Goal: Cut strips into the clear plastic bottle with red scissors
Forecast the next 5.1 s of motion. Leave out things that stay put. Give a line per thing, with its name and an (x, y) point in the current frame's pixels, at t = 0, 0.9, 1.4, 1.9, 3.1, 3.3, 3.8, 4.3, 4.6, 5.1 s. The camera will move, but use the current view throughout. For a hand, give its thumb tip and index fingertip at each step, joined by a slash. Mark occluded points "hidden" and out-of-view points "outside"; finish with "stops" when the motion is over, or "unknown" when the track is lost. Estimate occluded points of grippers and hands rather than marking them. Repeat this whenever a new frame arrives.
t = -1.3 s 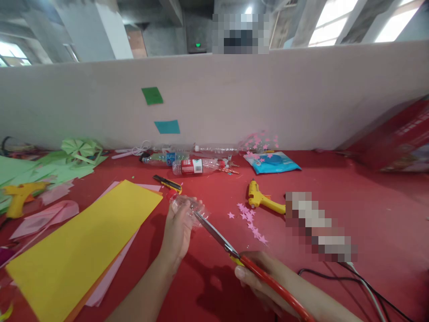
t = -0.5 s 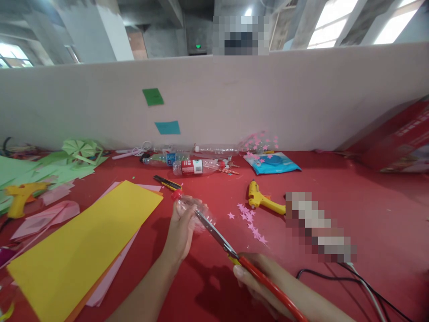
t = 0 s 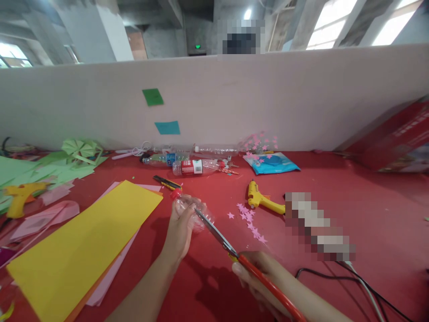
left hand: (196, 204)/(190, 201) (202, 209)/(196, 202) (203, 210)/(197, 203) (203, 211)/(196, 202) (204, 213)/(199, 204) (206, 213)/(200, 204) (204, 214)/(199, 203) (205, 212)/(199, 203) (194, 203)/(187, 201) (194, 206)/(189, 199)
right hand: (223, 263)/(247, 280) (228, 259)/(246, 280) (224, 260)/(248, 282) (233, 257)/(247, 283) (235, 255)/(248, 286) (232, 254)/(245, 283) (228, 253)/(245, 281) (229, 253)/(244, 281) (232, 263)/(246, 285) (227, 259)/(247, 274)

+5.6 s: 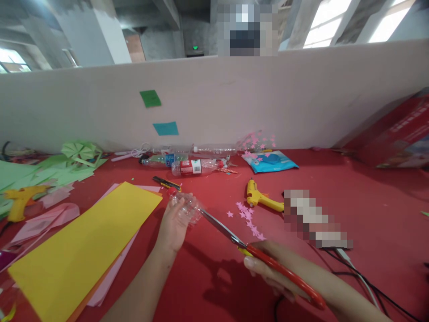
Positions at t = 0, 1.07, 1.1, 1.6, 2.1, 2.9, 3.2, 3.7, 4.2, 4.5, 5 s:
clear plastic bottle top with red cap: (186, 207) (189, 209) (189, 209) (190, 210) (188, 209) (188, 209) (192, 208) (191, 209) (197, 211) stops
red-handled scissors: (249, 250) (242, 251) (241, 251) (241, 253) (241, 253) (240, 255) (240, 255) (240, 255) stops
left hand: (185, 198)/(183, 196) (194, 201)/(191, 199) (194, 201)/(190, 199) (193, 200)/(189, 200) (193, 201)/(188, 200) (192, 201)/(187, 199) (197, 204)/(190, 200) (196, 203)/(189, 199) (199, 207)/(193, 201) (198, 206)/(193, 200) (204, 211)/(198, 203)
right hand: (240, 257)/(258, 274) (228, 255)/(246, 275) (228, 255)/(246, 275) (226, 260)/(243, 279) (226, 261)/(245, 278) (221, 260)/(247, 277) (226, 258)/(245, 280) (223, 259)/(247, 279) (221, 259)/(245, 278) (222, 257)/(247, 278) (223, 255)/(246, 276)

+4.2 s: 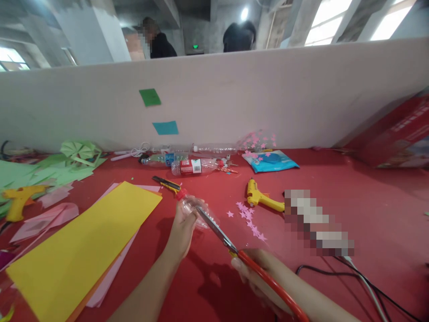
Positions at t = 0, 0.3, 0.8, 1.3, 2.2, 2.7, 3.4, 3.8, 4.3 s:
clear plastic bottle top with red cap: (196, 211) (196, 210) (198, 212) (203, 215) (194, 213) (190, 210) (183, 208) (188, 210) (191, 211)
left hand: (199, 207)/(193, 201) (198, 206)/(192, 200) (204, 211)/(198, 203) (208, 214)/(204, 205) (202, 208)/(194, 201) (191, 205)/(187, 198) (184, 200)/(182, 197) (190, 202)/(186, 199) (193, 203)/(189, 200)
right hand: (221, 260)/(245, 279) (222, 258)/(247, 279) (223, 256)/(247, 277) (228, 253)/(245, 275) (229, 255)/(244, 281) (229, 257)/(256, 269) (231, 265)/(259, 279) (230, 262)/(250, 281) (227, 261)/(248, 281)

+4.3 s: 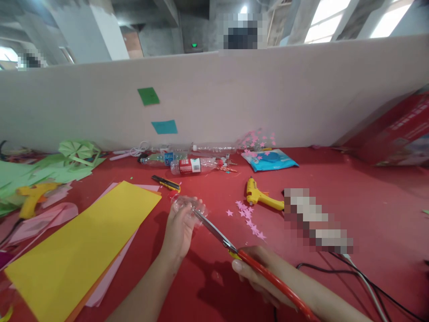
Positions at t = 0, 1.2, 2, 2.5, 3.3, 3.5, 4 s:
left hand: (192, 202)/(188, 199) (194, 203)/(188, 199) (196, 205)/(189, 199) (200, 208)/(195, 203) stops

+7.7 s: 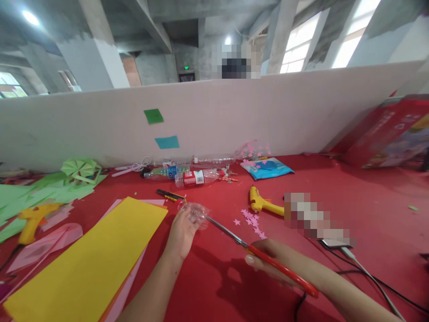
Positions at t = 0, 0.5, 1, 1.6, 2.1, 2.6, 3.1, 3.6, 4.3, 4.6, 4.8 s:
clear plastic bottle top with red cap: (195, 215) (194, 216) (193, 217) (192, 217) (190, 216) (193, 217) (194, 217) (198, 219) (201, 220) (201, 220) (204, 223)
red-handled scissors: (252, 250) (248, 258) (246, 261) stops
left hand: (191, 207)/(192, 205) (192, 209)/(191, 207) (192, 208)/(192, 208) (192, 207)/(189, 208) (191, 208)/(186, 208) (193, 208)/(189, 207) (195, 209)/(191, 209) (199, 211)/(194, 210) (200, 214)/(196, 211) (199, 213)/(195, 209) (203, 216)/(199, 212)
right hand: (242, 263)/(264, 268) (235, 268)/(253, 282) (233, 268)/(251, 285) (233, 268)/(250, 286) (229, 269)/(251, 286) (233, 269)/(251, 286) (230, 270)/(250, 286) (226, 271)/(251, 287) (227, 273)/(252, 282) (228, 268)/(252, 283) (229, 268)/(249, 284)

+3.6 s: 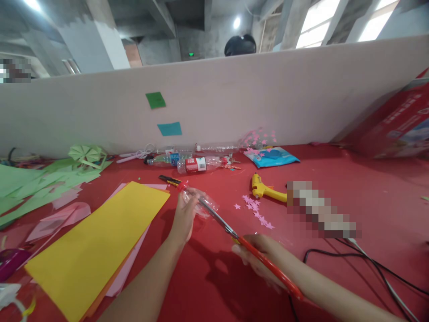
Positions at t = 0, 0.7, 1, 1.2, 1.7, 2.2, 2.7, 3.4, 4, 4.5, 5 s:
clear plastic bottle top with red cap: (198, 201) (202, 202) (202, 202) (204, 205) (203, 205) (204, 205) (204, 205) (200, 204) (197, 202) (191, 200) (188, 199)
red-handled scissors: (241, 240) (241, 239) (241, 238) (241, 238) (240, 238) (242, 236) (243, 237) (242, 235) (244, 230) (248, 235) (251, 238)
left hand: (199, 193)/(195, 193) (201, 196)/(197, 194) (200, 196)/(196, 192) (204, 197)/(200, 195) (204, 197)/(200, 195) (210, 200)/(205, 196) (208, 202)/(204, 196) (203, 197)/(197, 193) (187, 190)/(193, 190) (185, 194)/(188, 191) (184, 194)/(186, 191)
right hand: (224, 248)/(247, 262) (225, 249)/(249, 259) (226, 245)/(248, 260) (226, 244)/(246, 261) (227, 247)/(250, 259) (228, 241)/(246, 258) (227, 243)/(249, 257) (228, 244)/(245, 262) (230, 235)/(250, 249) (233, 248)/(255, 252) (236, 249)/(263, 255)

